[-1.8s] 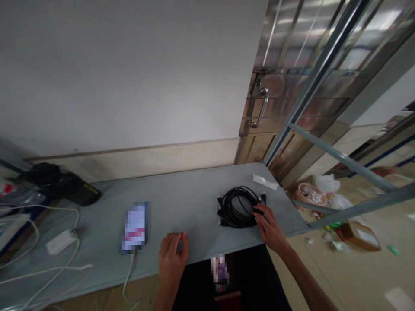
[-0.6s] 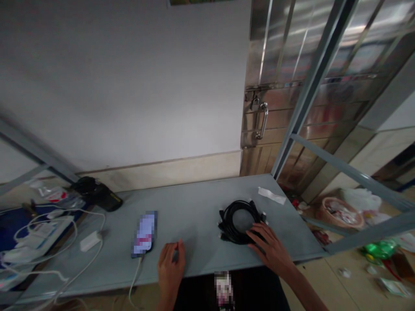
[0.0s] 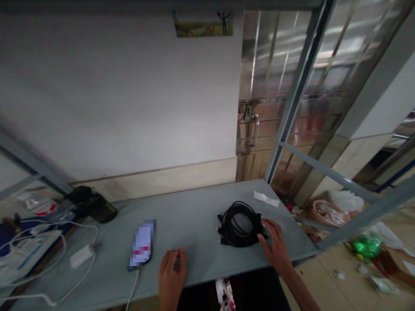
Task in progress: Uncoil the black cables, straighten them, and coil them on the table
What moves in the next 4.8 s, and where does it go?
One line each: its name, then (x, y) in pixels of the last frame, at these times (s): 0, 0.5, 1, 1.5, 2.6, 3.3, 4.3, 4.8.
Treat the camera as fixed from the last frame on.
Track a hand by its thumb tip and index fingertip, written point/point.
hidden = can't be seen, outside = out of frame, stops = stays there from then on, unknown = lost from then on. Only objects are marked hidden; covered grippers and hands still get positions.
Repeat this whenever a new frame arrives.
black cable: (241, 222) (241, 222) (241, 222) (241, 222) (241, 222) (241, 222) (245, 211) (246, 209)
right hand: (260, 234)/(261, 221) (270, 228)/(269, 224) (270, 228)/(269, 225) (266, 228)/(266, 226) (261, 232)/(262, 229) (237, 241)/(241, 230) (243, 227)/(243, 222) (242, 219)/(244, 218)

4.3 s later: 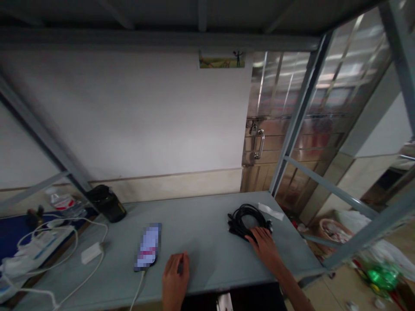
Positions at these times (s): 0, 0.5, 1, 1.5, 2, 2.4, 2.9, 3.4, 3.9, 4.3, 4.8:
black cable: (250, 221) (250, 219) (257, 211) (254, 211) (267, 193) (273, 197) (286, 204) (278, 214) (248, 215) (244, 222) (248, 220)
left hand: (186, 257)/(187, 260) (185, 258)/(187, 260) (186, 258)/(187, 261) (185, 258)/(187, 260) (186, 257)/(187, 261) (219, 249)/(212, 234) (239, 221)/(243, 220) (261, 231)/(254, 213) (238, 207)/(238, 207) (230, 211)/(231, 209) (243, 217)/(251, 206)
right hand: (247, 238)/(247, 232) (247, 228)/(248, 228) (269, 201)/(263, 208) (261, 203)/(256, 205) (295, 187)/(284, 189) (298, 190)/(286, 194) (325, 202)/(308, 208) (283, 201)/(274, 209) (251, 222)/(249, 221) (252, 220)/(249, 210) (251, 211)/(249, 212)

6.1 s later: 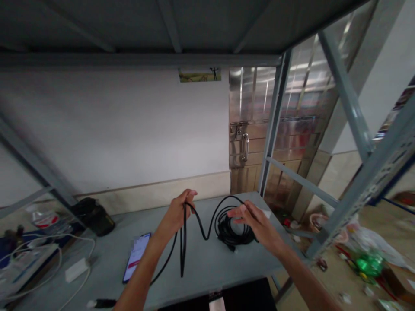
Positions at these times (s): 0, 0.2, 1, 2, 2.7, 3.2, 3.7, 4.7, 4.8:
black cable: (198, 228) (207, 253) (230, 261) (209, 276) (209, 275) (231, 275) (229, 271) (202, 299) (204, 299)
left hand: (195, 192)/(197, 197) (207, 211)/(207, 210) unknown
right hand: (242, 206)/(238, 215) (225, 229)/(218, 243) (252, 234)/(245, 243) (216, 281)/(209, 276) (240, 273)/(237, 291) (333, 258)/(327, 266) (297, 265)/(287, 264) unknown

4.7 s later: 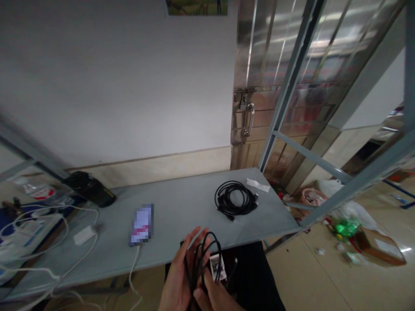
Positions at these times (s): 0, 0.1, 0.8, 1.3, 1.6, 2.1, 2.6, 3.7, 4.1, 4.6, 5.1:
black cable: (203, 260) (205, 260) (185, 233) (182, 220) (184, 216) (182, 207) stops
black cable: (235, 198) (235, 198) (235, 198) (235, 198) (235, 198) (235, 198) (235, 198) (239, 195) (250, 182) (249, 193) (231, 221)
left hand: (192, 236)/(198, 228) (191, 236)/(198, 230) (166, 238)/(159, 230) (184, 235)/(183, 232) (180, 231)/(181, 229) (168, 218)/(177, 210) (181, 229)/(179, 217) (180, 229)/(180, 220) (180, 229)/(177, 221) (219, 249)/(215, 230) (215, 254)/(222, 250)

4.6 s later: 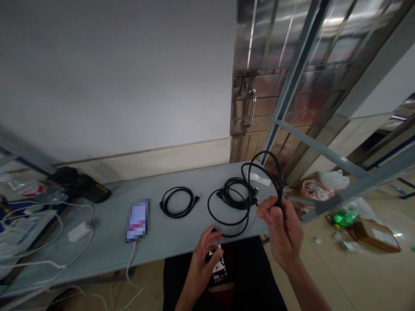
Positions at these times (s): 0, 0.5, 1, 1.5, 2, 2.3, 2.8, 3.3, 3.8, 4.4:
black cable: (250, 190) (230, 218) (224, 234) (225, 233) (219, 232) (214, 239) (223, 257) (229, 263) (216, 273) (181, 232)
left hand: (217, 247)/(213, 227) (213, 250)/(220, 246) (171, 250)/(176, 243) (160, 247)/(162, 238) (190, 242)/(195, 229) (202, 238)/(208, 227) (214, 251)/(218, 223) (218, 242)/(220, 237) (214, 274)/(219, 259) (159, 253)/(164, 240)
right hand: (276, 209)/(267, 210) (258, 228)/(248, 220) (276, 228)/(267, 222) (304, 223)/(293, 220) (249, 232)/(241, 232) (223, 241)/(219, 251) (237, 244)/(235, 260) (246, 244)/(237, 249) (217, 257)/(225, 276) (182, 225)/(197, 240)

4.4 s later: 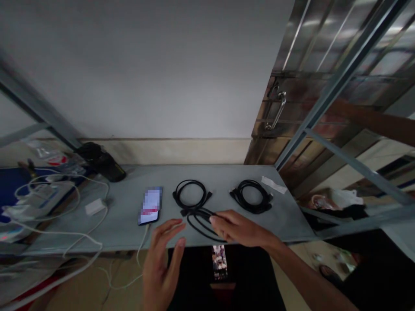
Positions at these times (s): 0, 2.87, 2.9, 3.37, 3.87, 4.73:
black cable: (207, 225) (195, 196) stops
black cable: (252, 196) (296, 202) (296, 204) (274, 235) (241, 237) (249, 234)
right hand: (208, 219)/(219, 235) (330, 206)/(322, 218) (335, 210)/(325, 221) (319, 248)/(304, 258) (296, 241)/(281, 244) (363, 252)/(338, 253)

